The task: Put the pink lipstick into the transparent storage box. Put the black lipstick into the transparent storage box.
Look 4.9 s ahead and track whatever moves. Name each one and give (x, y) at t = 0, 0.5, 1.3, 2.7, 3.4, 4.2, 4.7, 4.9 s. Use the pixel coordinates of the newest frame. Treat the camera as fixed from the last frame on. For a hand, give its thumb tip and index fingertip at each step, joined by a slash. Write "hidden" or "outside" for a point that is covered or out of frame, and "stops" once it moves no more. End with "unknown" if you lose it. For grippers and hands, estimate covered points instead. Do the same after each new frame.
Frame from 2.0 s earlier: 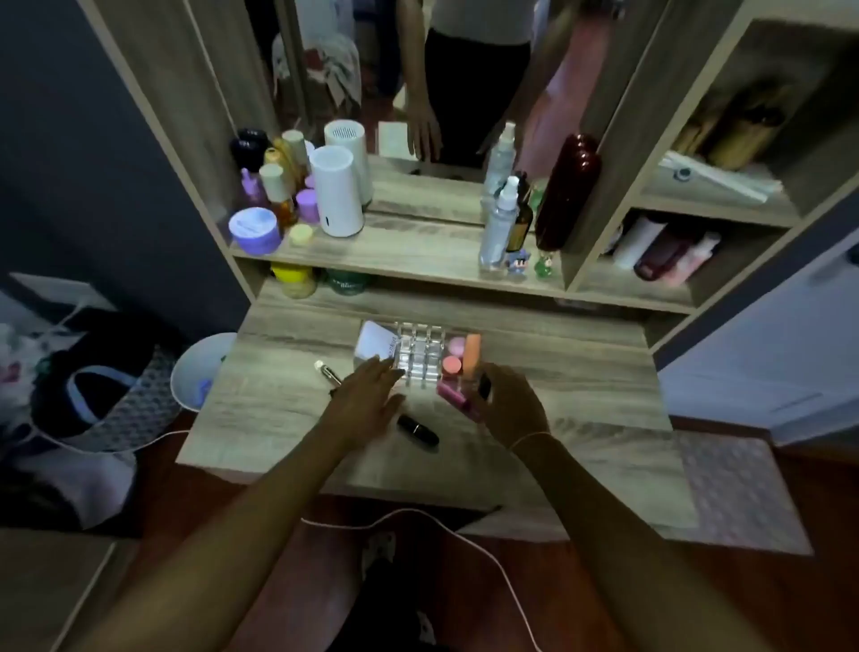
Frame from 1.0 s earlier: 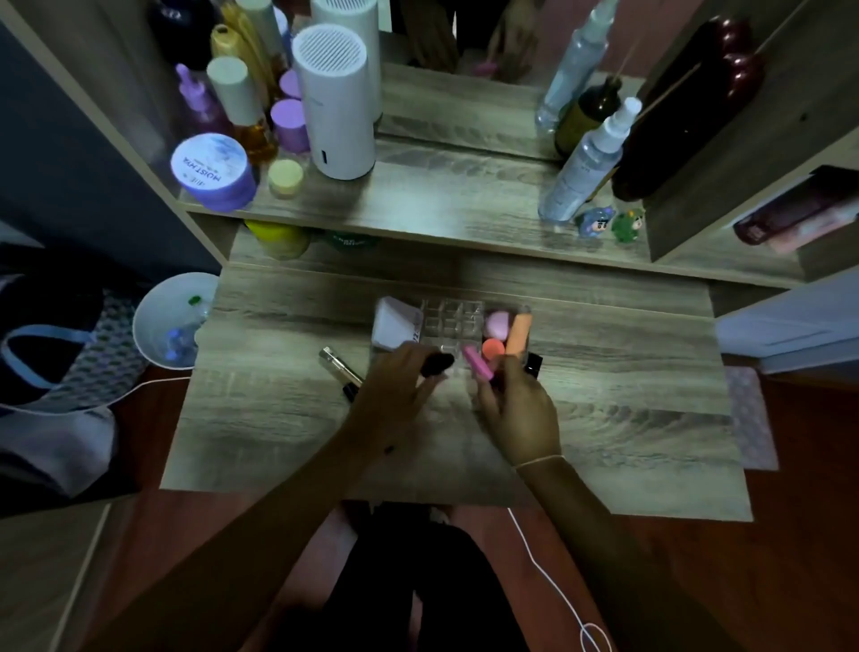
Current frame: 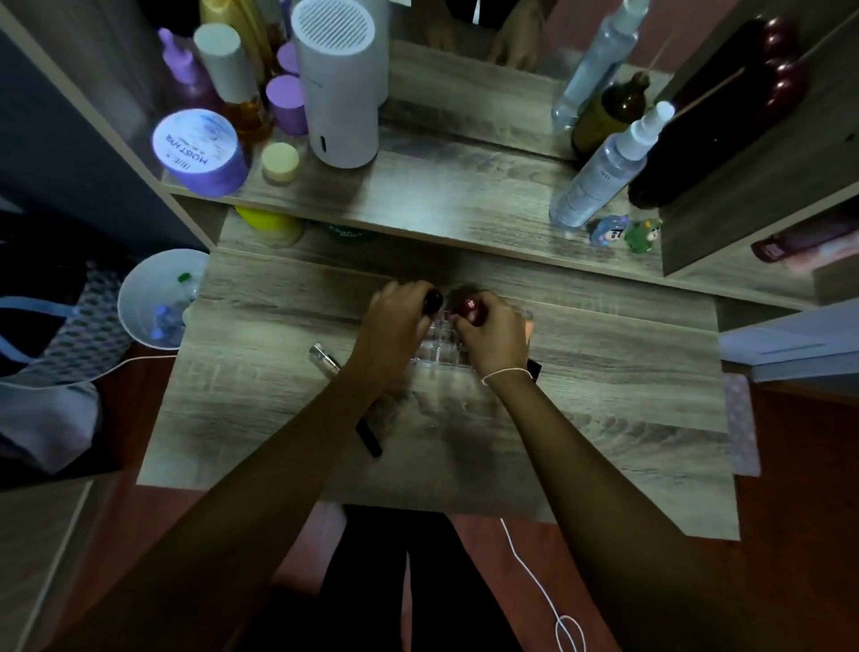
gold lipstick: (326, 362) (326, 362) (346, 373) (429, 311) (426, 321) stops
slim black lipstick tube: (365, 433) (365, 433) (330, 434) (489, 334) (476, 325) (467, 320) stops
left hand: (428, 314)/(431, 290) (425, 316)/(426, 287) (317, 385)/(334, 355) (435, 324)/(429, 314) (437, 329)/(427, 315) (433, 333)/(424, 304) (426, 353)/(410, 329) (435, 403)/(440, 387)
right hand: (455, 318)/(461, 300) (458, 321)/(467, 300) (356, 435)/(373, 422) (466, 341)/(478, 336) (459, 333)/(474, 331) (460, 337)/(471, 334) (471, 350)/(483, 349) (492, 368)/(497, 374)

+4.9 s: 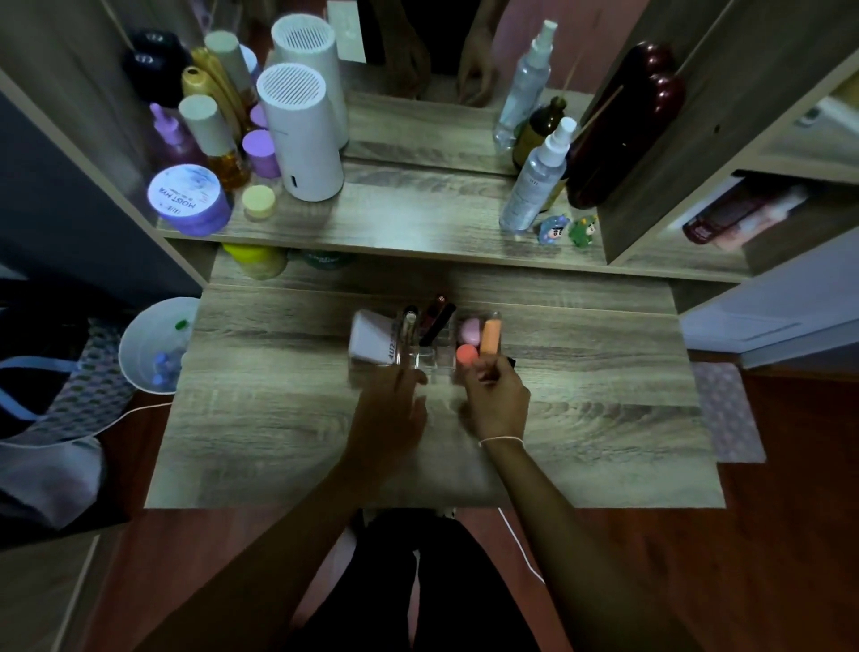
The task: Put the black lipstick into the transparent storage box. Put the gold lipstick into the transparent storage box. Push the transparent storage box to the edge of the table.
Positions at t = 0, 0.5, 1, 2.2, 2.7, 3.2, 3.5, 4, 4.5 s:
square black lipstick: (510, 363) (510, 363) (523, 385) (418, 354) (409, 353) stops
left hand: (417, 401)/(420, 386) (450, 447)/(443, 412) (451, 450)/(445, 410) (355, 409)/(339, 378) (354, 395)/(338, 364) (392, 376)/(375, 335) (419, 363)/(405, 315) stops
right hand: (466, 364)/(472, 369) (492, 384)/(515, 381) (514, 392)/(527, 396) (408, 365)/(413, 346) (407, 366)/(413, 346) (441, 334)/(455, 314) (435, 326)/(450, 317) (427, 340)/(431, 331) (428, 338)/(431, 330)

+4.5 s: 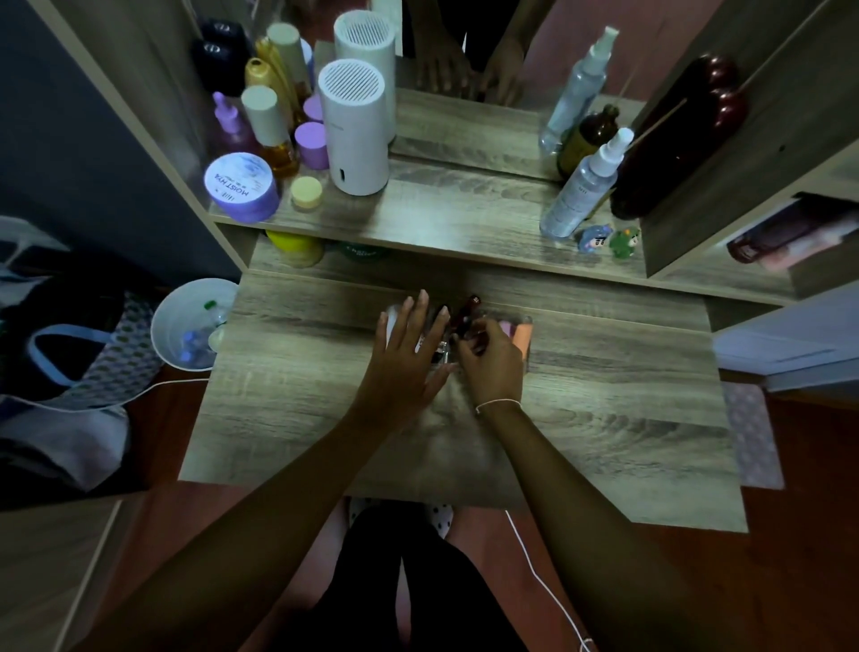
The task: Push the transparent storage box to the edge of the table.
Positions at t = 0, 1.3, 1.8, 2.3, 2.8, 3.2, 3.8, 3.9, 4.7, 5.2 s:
left hand: (450, 362)/(439, 312) (437, 366)/(438, 316) (432, 369)/(438, 317) (419, 365)/(409, 320) (408, 355)/(396, 313) (409, 355)/(400, 314) (410, 357)/(396, 313) (403, 362)/(387, 311) (419, 385)/(391, 331) (420, 390)/(389, 332)
right hand: (459, 338)/(463, 330) (462, 343)/(464, 329) (496, 328)/(489, 314) (474, 314)/(480, 291) (467, 309)/(468, 298) (467, 313)/(469, 296) (499, 314)/(491, 295) (518, 319)/(514, 300) (483, 371)/(525, 347) (495, 370)/(535, 348)

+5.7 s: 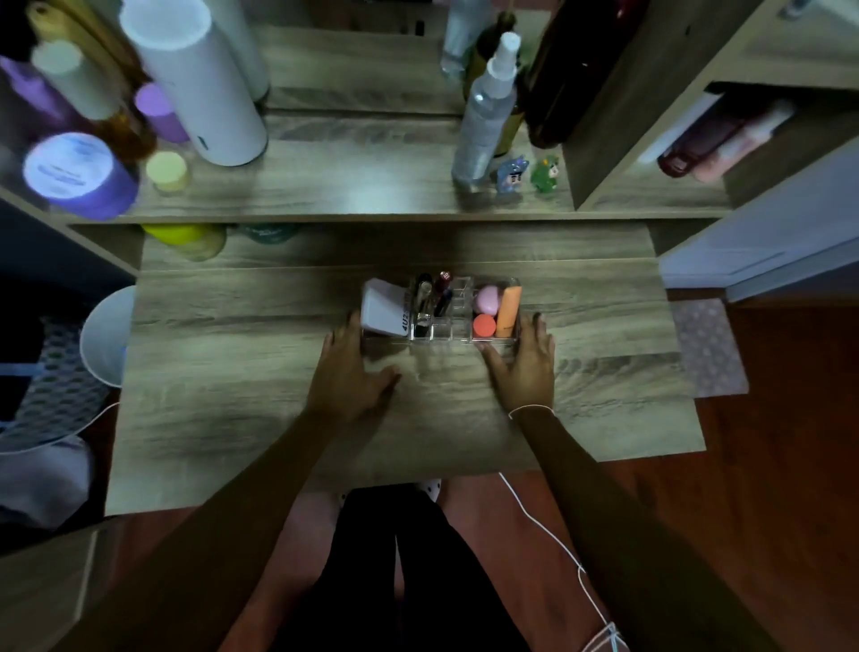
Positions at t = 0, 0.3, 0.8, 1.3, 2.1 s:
transparent storage box: (442, 312) (481, 311) (538, 304) (570, 296) (578, 296)
left hand: (402, 366)/(370, 312) (441, 364)/(409, 310) (496, 357)/(469, 305) (534, 357)/(501, 297) (535, 357)/(508, 299)
right hand: (479, 340)/(521, 312) (517, 339)/(554, 314) (575, 331)/(608, 307) (607, 323)/(637, 301) (616, 323)/(646, 304)

